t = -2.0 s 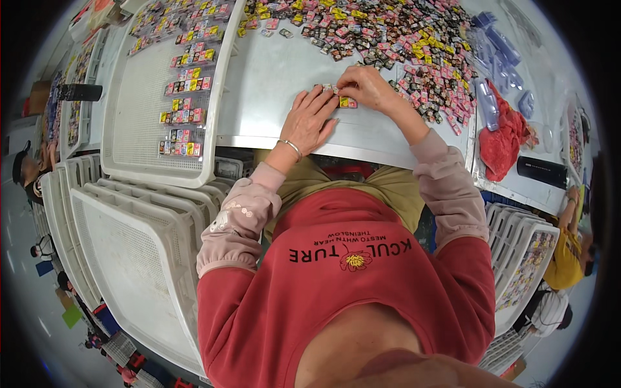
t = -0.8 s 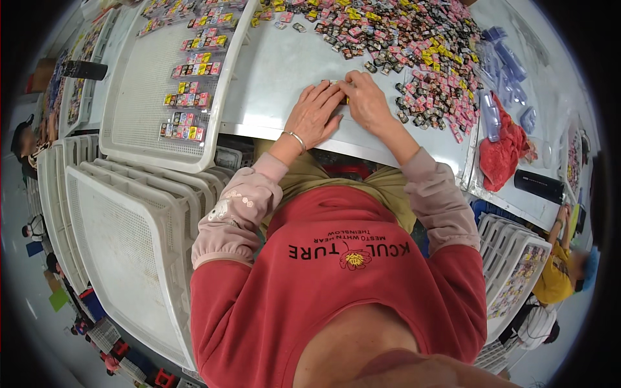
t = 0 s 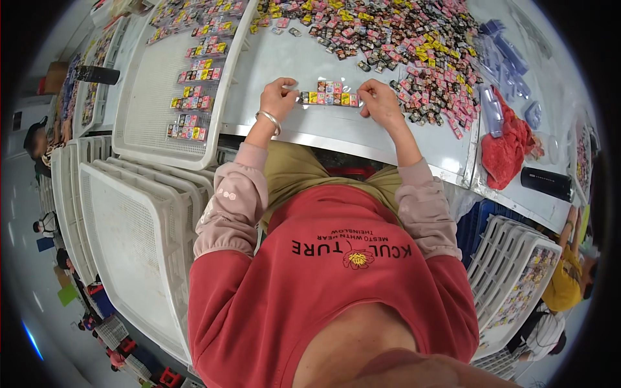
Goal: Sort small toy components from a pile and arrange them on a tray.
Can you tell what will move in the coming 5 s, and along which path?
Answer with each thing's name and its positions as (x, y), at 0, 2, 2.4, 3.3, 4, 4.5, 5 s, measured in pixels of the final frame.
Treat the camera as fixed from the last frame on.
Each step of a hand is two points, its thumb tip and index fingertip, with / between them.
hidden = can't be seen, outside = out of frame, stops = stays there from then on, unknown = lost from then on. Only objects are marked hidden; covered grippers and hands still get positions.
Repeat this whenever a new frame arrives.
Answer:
clear blister tray filled with colorful pieces: (328, 96) (191, 38) hidden hidden hidden hidden hidden
clear plastic blister tray: hidden hidden hidden (496, 114) (350, 101) stops
small black toy piece: hidden hidden hidden hidden (360, 65) (356, 69) (331, 63)
left hand: (295, 92)/(293, 84) (145, 49)/(138, 57) outside (304, 81)/(307, 77) (324, 118)/(332, 107) (339, 63)/(343, 61) (303, 77)/(304, 71)
right hand: (358, 93)/(360, 93) (317, 91)/(313, 77) (365, 64)/(363, 56) (502, 106)/(504, 101) (360, 71)/(364, 63) (362, 72)/(360, 65) (334, 63)/(331, 60)

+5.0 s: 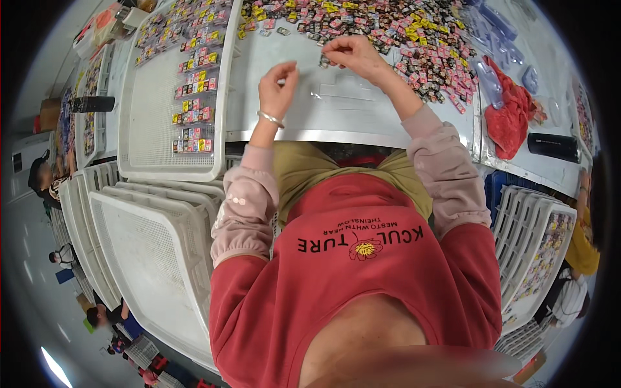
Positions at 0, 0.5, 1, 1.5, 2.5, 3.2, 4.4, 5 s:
clear plastic blister tray: (344, 90) (345, 90) (345, 89) (346, 89) (334, 87) (335, 87) (328, 90) (330, 89)
small black toy piece: (325, 55) (323, 93) (321, 94) (326, 89) (309, 88) stops
small pink toy piece: hidden hidden hidden hidden hidden (399, 31) (330, 83) (316, 91)
left hand: (300, 73)/(299, 66) (319, 92)/(316, 86) (315, 93)/(315, 89) (323, 105)/(325, 93) (313, 113)/(312, 93) stops
right hand: (329, 54)/(325, 52) (327, 88)/(325, 86) (327, 88)/(327, 86) (339, 102)/(333, 99) (395, 28)/(387, 21) (396, 35)/(398, 30) (337, 71)/(335, 67) (344, 83)/(340, 79)

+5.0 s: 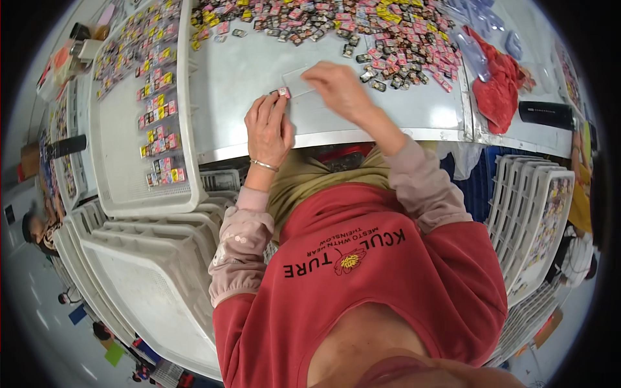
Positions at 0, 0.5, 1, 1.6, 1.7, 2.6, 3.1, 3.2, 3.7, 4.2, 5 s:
small yellow toy piece: hidden (388, 19) (324, 66) (284, 92) (287, 84) (287, 90) (288, 86) (290, 88) stops
small pale blue toy piece: hidden hidden hidden hidden hidden (353, 15) (313, 78) (307, 81) (299, 89) stops
left hand: (283, 118)/(284, 96) (287, 119)/(285, 98) (292, 117)/(286, 96) (291, 118)/(287, 96) (290, 118)/(287, 96) (286, 118)/(279, 96) (302, 99)/(287, 76) (303, 101)/(288, 79) (302, 103)/(287, 84) (307, 112)/(306, 87) (254, 115)/(249, 104)
right hand: (314, 79)/(309, 75) (391, 20)/(393, 13) (326, 69)/(320, 55) (299, 98)/(290, 93) (298, 99)/(290, 94) (361, 16)/(357, 6) (318, 82)/(309, 68) (312, 83)/(302, 71) (305, 88)/(299, 81) (414, 80)/(414, 72) (393, 71)/(393, 58)

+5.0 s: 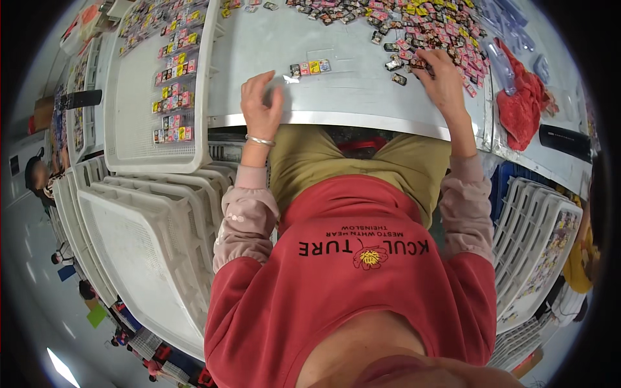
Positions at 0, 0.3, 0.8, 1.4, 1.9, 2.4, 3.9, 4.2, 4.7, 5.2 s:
small black toy piece: (295, 70) (295, 70) (297, 72) (292, 59) (290, 53) (299, 49) (297, 67) (300, 73) hidden hidden
left hand: (272, 86)/(269, 74) (292, 85)/(282, 72) (298, 87)/(294, 83) (289, 81)/(286, 80) (281, 53)/(285, 41) (292, 50)/(296, 42) (299, 87)/(298, 79) (298, 85)/(296, 78) (293, 82)/(297, 69) (308, 89)/(309, 73)
right hand: (419, 65)/(421, 53) (413, 49)/(413, 43) (301, 65)/(301, 62) (294, 58)/(291, 54) (298, 47)/(292, 42) (307, 51)/(301, 42) (301, 66)/(297, 61) (300, 65)/(297, 64) (339, 55)/(333, 52) (334, 68)/(330, 65)

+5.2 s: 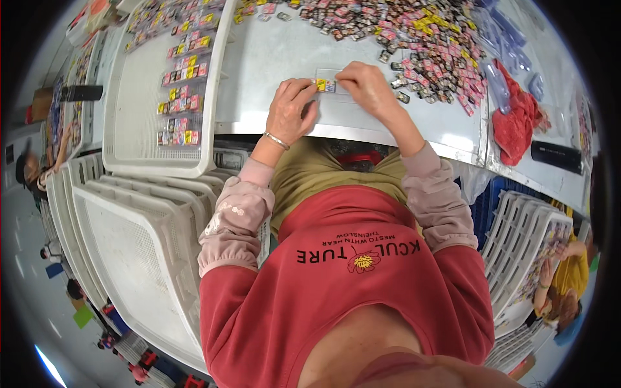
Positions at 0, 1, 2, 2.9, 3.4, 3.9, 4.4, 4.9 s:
small dark brown toy piece: hidden hidden (428, 77) (331, 86) stops
small black toy piece: hidden (399, 96) (399, 96) (399, 96) (399, 96) (382, 102) (390, 93) (390, 93)
small pink toy piece: hidden hidden hidden hidden hidden hidden (379, 26) (349, 72)
left hand: (314, 103)/(317, 87) (308, 101)/(313, 85) (322, 105)/(328, 89) (321, 105)/(332, 92) stops
right hand: (340, 84)/(336, 81) (437, 95)/(436, 85) (427, 83)/(427, 79) (342, 84)/(337, 81) (425, 103)/(430, 88) (381, 104)/(381, 95) (379, 33)/(381, 32) (351, 73)/(348, 70)

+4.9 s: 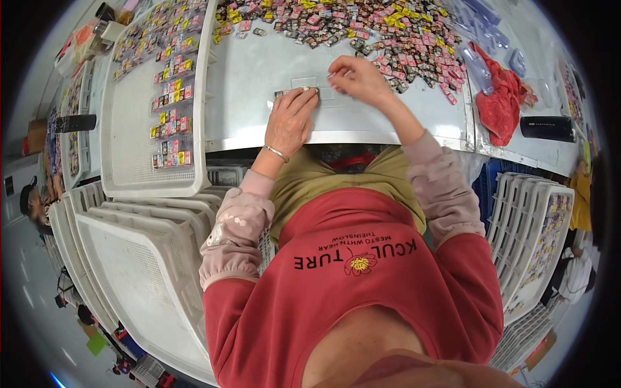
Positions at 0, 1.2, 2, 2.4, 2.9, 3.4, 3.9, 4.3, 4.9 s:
small pink toy piece: (331, 77) (320, 94) (318, 91) (319, 90) (319, 89) (319, 87) (320, 90) (317, 90) hidden
small yellow toy piece: hidden (386, 22) (329, 78) (346, 73) (322, 86) (327, 88) (329, 88) (325, 89) (321, 88)
left hand: (304, 113)/(317, 96) (303, 116)/(320, 95) (305, 114)/(319, 94) (278, 104)/(280, 84) (318, 108)/(323, 96) (314, 107)/(322, 92) (273, 102)/(281, 84) (307, 117)/(316, 97) (306, 119)/(316, 94)
right hand: (332, 78)/(330, 75) (383, 22)/(382, 12) (333, 75)/(327, 67) (345, 75)/(340, 67) (323, 83)/(327, 81) (332, 90)/(332, 85) (344, 79)/(342, 72) (335, 87)/(328, 79) (334, 106)/(327, 92)

